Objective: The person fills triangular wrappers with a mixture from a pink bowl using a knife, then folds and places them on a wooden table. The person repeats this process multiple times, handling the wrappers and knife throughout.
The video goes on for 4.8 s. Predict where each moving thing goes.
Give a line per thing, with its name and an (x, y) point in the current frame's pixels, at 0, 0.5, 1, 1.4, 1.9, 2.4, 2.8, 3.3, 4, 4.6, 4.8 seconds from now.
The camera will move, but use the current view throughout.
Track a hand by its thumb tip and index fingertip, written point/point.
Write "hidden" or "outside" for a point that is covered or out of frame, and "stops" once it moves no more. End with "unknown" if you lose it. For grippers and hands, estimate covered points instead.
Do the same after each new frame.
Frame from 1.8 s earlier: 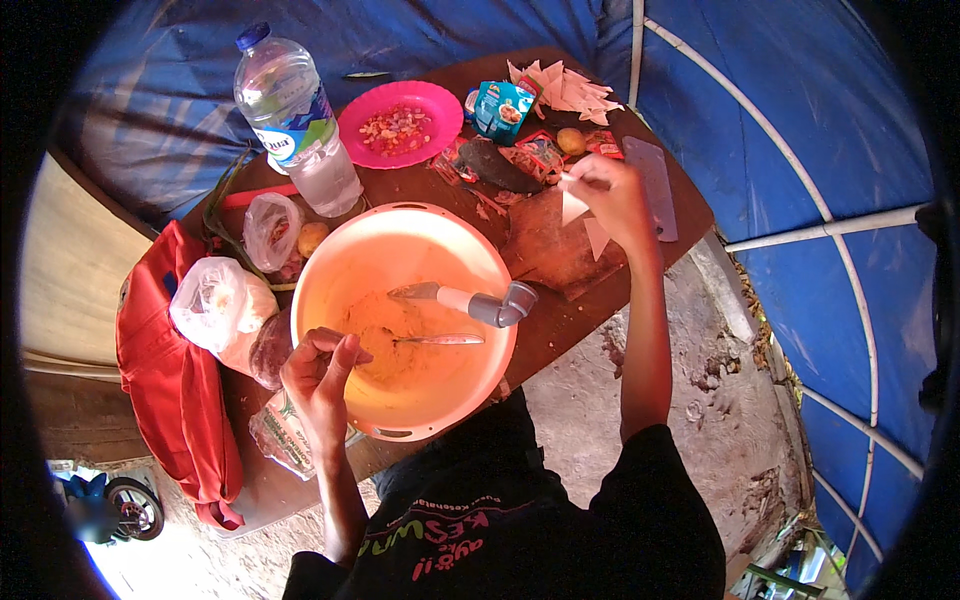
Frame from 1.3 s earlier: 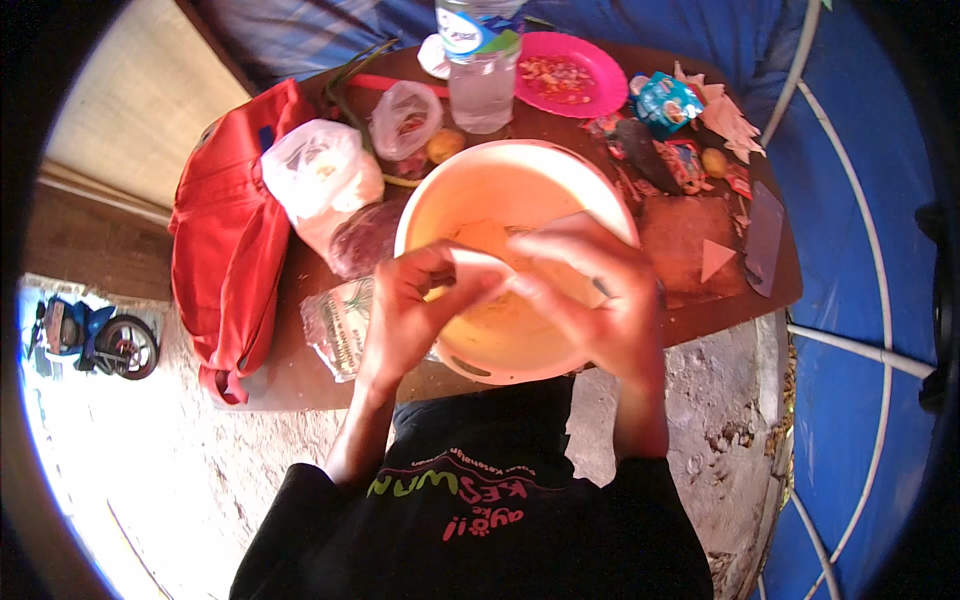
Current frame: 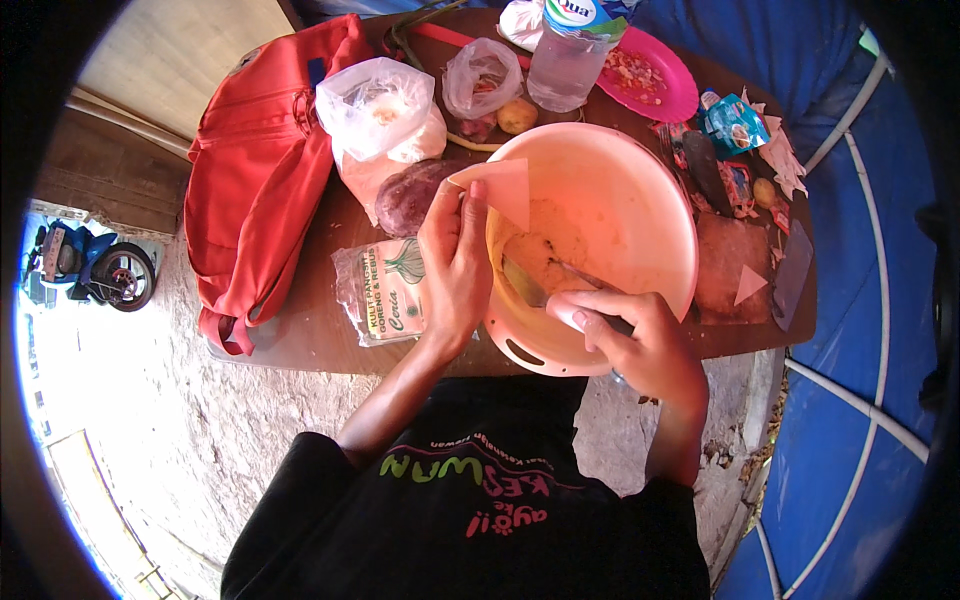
knife with pink and grey handle: (558, 304) (642, 292) (623, 279) (638, 293) (562, 298) (568, 323) (622, 293) (625, 278) (645, 300) (559, 322) (548, 321)
triangular dough wrapper: (501, 186) (507, 198) (551, 213) (518, 167) (524, 162) (508, 148) (508, 171) (526, 190) (500, 141) (468, 154) (460, 154)
left hand: (477, 184)/(498, 180) (470, 187)/(492, 186) (540, 214)/(556, 194) (477, 180)/(495, 147) (478, 180)/(513, 153) (462, 177)/(497, 147) (486, 204)/(510, 167) (510, 217)/(533, 175) (476, 185)/(497, 130) (459, 204)/(451, 143) (449, 203)/(436, 149)
right hand: (578, 317)/(563, 305) (681, 328)/(652, 302) (629, 320)/(649, 276) (653, 326)/(661, 289) (580, 309)/(575, 291) (599, 315)/(576, 313) (641, 325)/(639, 295) (641, 315)/(650, 283) (650, 328)/(665, 301) (583, 333)/(577, 316) (574, 330)/(565, 312)

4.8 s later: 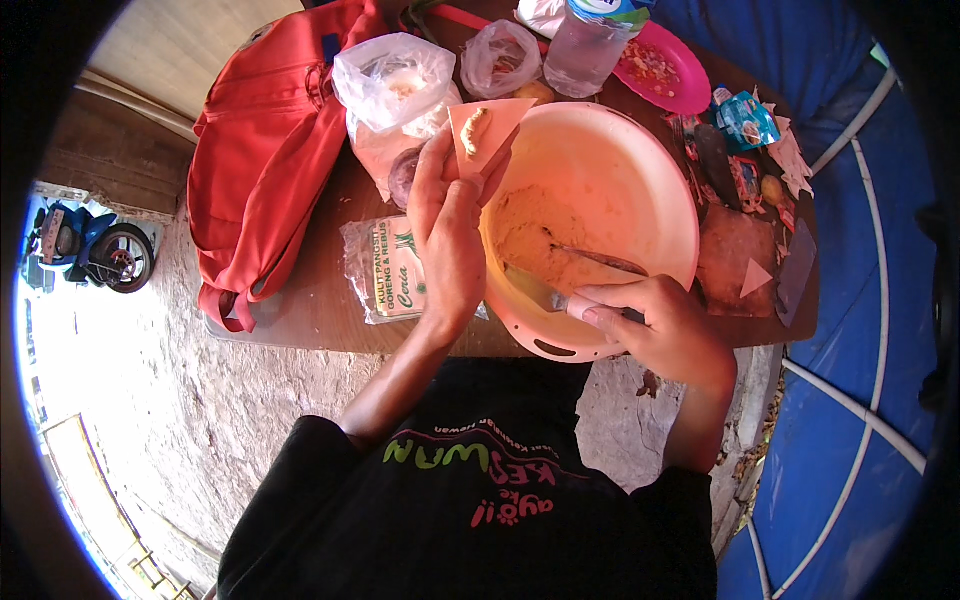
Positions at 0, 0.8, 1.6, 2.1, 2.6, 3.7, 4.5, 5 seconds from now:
knife with pink and grey handle: (561, 301) (646, 220) (701, 219) (627, 243) (637, 242) (683, 252) (667, 257) (695, 202)
triangular dough wrapper: (480, 129) (524, 179) (546, 185) (555, 188) (554, 188) (567, 262) (578, 292) (567, 244)
left hand: (468, 177)/(456, 124) (500, 212)/(537, 139) (513, 223)/(553, 145) (546, 252)/(561, 151) (531, 245)/(554, 160) (534, 292)/(596, 242) (549, 315)/(608, 287) (544, 282)/(585, 216)
right hand: (588, 311)/(578, 293) (663, 258)/(669, 213) (716, 256)/(720, 221) (653, 283)/(651, 240) (661, 283)/(657, 244) (723, 268)/(702, 235) (704, 260)/(680, 242) (724, 232)/(700, 205)

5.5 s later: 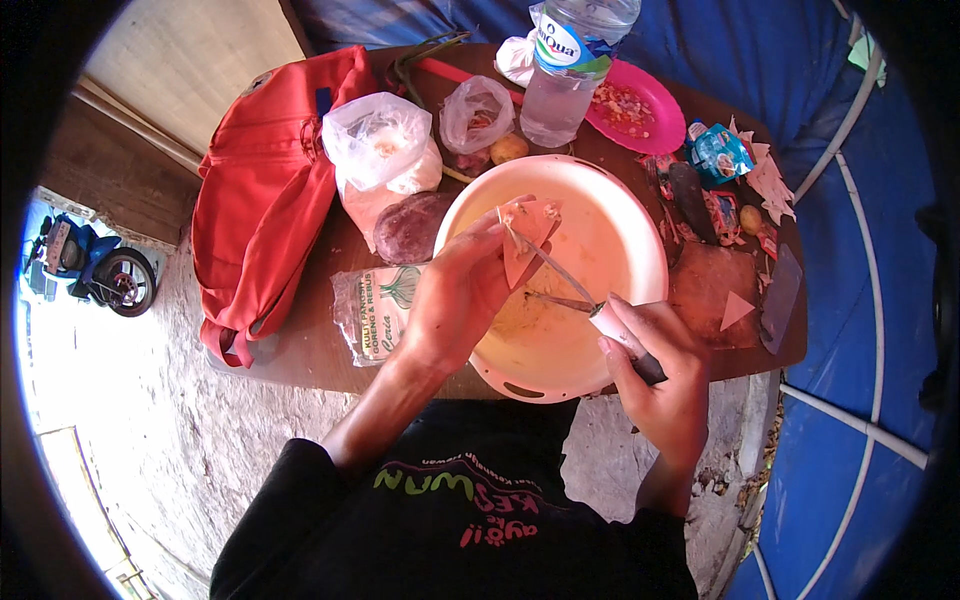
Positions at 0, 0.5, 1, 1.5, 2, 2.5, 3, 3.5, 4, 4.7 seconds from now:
knife with pink and grey handle: (593, 307) (582, 314) (618, 329) (603, 330) (628, 341) (601, 317) (710, 322) (671, 256) stops
triangular dough wrapper: (525, 231) (514, 237) (520, 236) (538, 256) (510, 236) (517, 239) (507, 242) (530, 264) (568, 279) (586, 293)
left hand: (498, 233)/(531, 202) (486, 225)/(510, 205) (493, 217)/(524, 196) (507, 230)/(544, 203) (483, 217)/(516, 191) (480, 215)/(520, 194) (482, 222)/(506, 201) (508, 242)/(524, 226) (533, 254)/(556, 258) (550, 294)/(563, 289)
right hand: (612, 342)/(616, 298) (599, 357)/(596, 320) (630, 363)/(631, 322) (629, 354)/(612, 330) (634, 371)/(635, 333) (611, 353)/(617, 322) (711, 339)/(722, 323) (679, 260)/(682, 244) (634, 274)/(605, 270) (633, 289)/(629, 277)

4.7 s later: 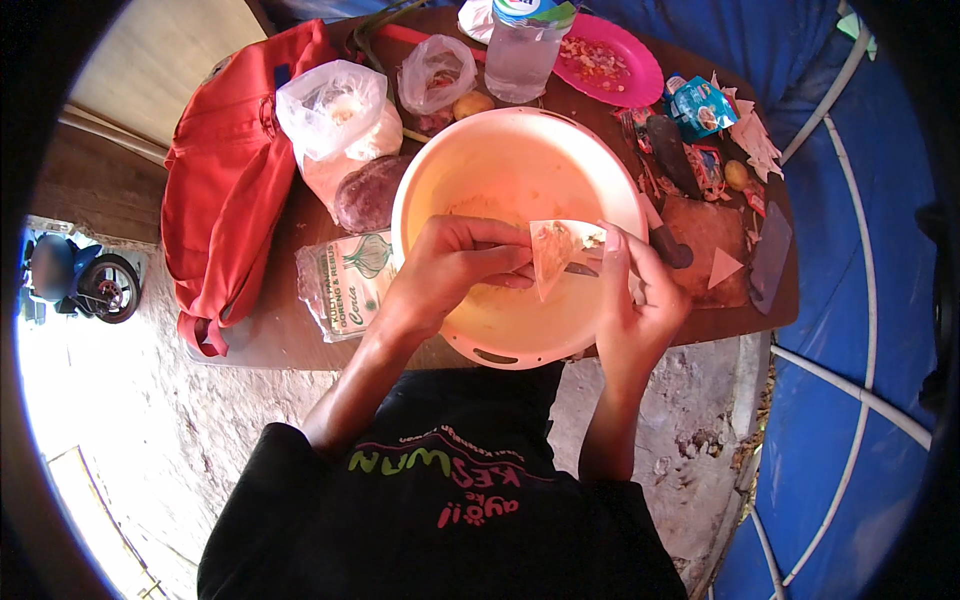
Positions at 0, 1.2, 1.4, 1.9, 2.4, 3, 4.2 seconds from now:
triangular dough wrapper: (558, 249) (544, 254) (542, 253) (571, 260) (557, 278) (560, 279) hidden
left hand: (519, 251)/(534, 246) (525, 240)/(538, 236) (524, 240)/(538, 233) (542, 273)/(556, 243) (543, 287)/(552, 270) (539, 281)/(543, 271) (475, 236)/(473, 236)
right hand: (609, 242)/(604, 230) (564, 278)/(561, 260) (555, 282)/(551, 261) (579, 280)/(590, 256) (564, 300)/(583, 274) (562, 288)/(572, 271) (735, 273)/(739, 272)

